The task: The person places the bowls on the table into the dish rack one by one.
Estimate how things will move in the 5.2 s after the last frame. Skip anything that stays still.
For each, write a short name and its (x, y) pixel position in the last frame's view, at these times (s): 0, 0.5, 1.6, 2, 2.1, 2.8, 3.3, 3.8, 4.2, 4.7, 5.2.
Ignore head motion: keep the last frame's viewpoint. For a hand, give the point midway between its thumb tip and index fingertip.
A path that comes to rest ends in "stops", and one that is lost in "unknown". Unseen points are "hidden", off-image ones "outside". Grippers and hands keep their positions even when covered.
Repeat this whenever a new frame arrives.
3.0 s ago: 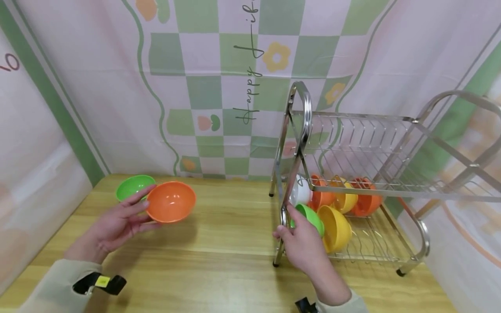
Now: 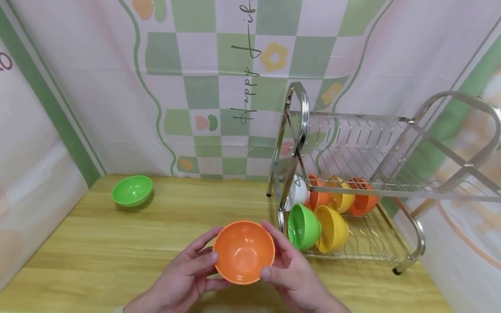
orange plastic bowl: (243, 252) (298, 244) (390, 219) (377, 227) (375, 228) (367, 231) (364, 231) (363, 231) (364, 230) stops
left hand: (233, 240) (254, 223) (291, 231) stops
right hand: (272, 244) (326, 235) (407, 217) (385, 224) (382, 226) (374, 231) (372, 230) (377, 225) (378, 225) (378, 225) (381, 222)

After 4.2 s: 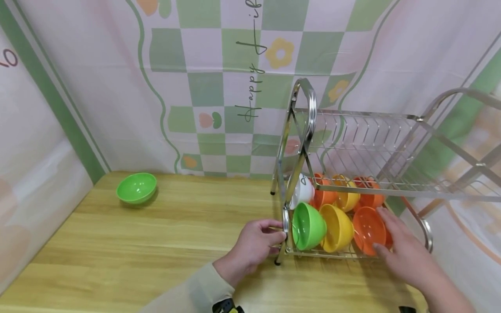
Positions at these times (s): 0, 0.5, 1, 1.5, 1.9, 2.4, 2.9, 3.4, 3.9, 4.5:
left hand: (297, 231) (297, 231) (297, 232) (297, 231) (297, 232) (297, 232) (297, 233) (296, 233) (283, 226) (217, 215)
right hand: (385, 224) (385, 225) (388, 222) (380, 222) (375, 223) (375, 219) (388, 213) (367, 206) (305, 206) (295, 214)

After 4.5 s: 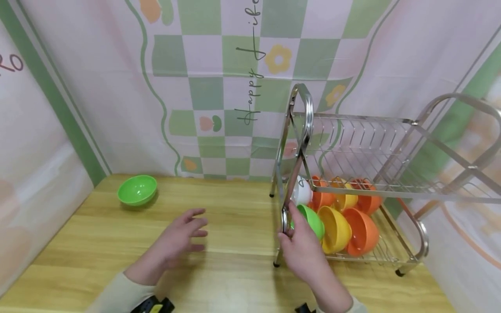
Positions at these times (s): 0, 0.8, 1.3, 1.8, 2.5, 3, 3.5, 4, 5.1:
green plastic bowl: (138, 190) (138, 190) (138, 190) (138, 190) (139, 190) (143, 191) (157, 192) (177, 196) (219, 225)
left hand: (217, 216) (123, 203) (130, 202) (133, 194) (136, 192) (141, 194) (154, 195) (174, 198) (211, 224)

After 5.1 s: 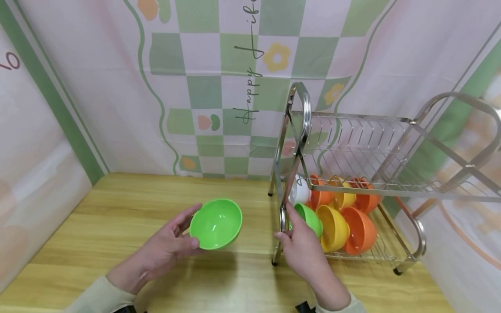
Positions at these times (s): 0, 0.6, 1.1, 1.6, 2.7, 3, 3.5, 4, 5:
green plastic bowl: (216, 224) (222, 231) (228, 236) (232, 241) (240, 246) (256, 241) (320, 231) (368, 219) (396, 225)
left hand: (209, 223) (216, 229) (221, 234) (224, 237) (232, 241) (240, 229) (271, 218) (288, 224) (293, 227)
right hand: (290, 215) (292, 216) (276, 223) (268, 228) (270, 233) (287, 230) (353, 227) (396, 217) (404, 221)

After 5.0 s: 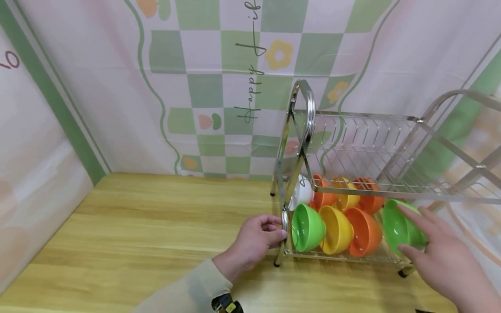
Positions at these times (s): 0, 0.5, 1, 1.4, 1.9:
green plastic bowl: (402, 227) (392, 233) (389, 233) (388, 233) hidden
right hand: (410, 223) (398, 227) (394, 225) (400, 224) unknown

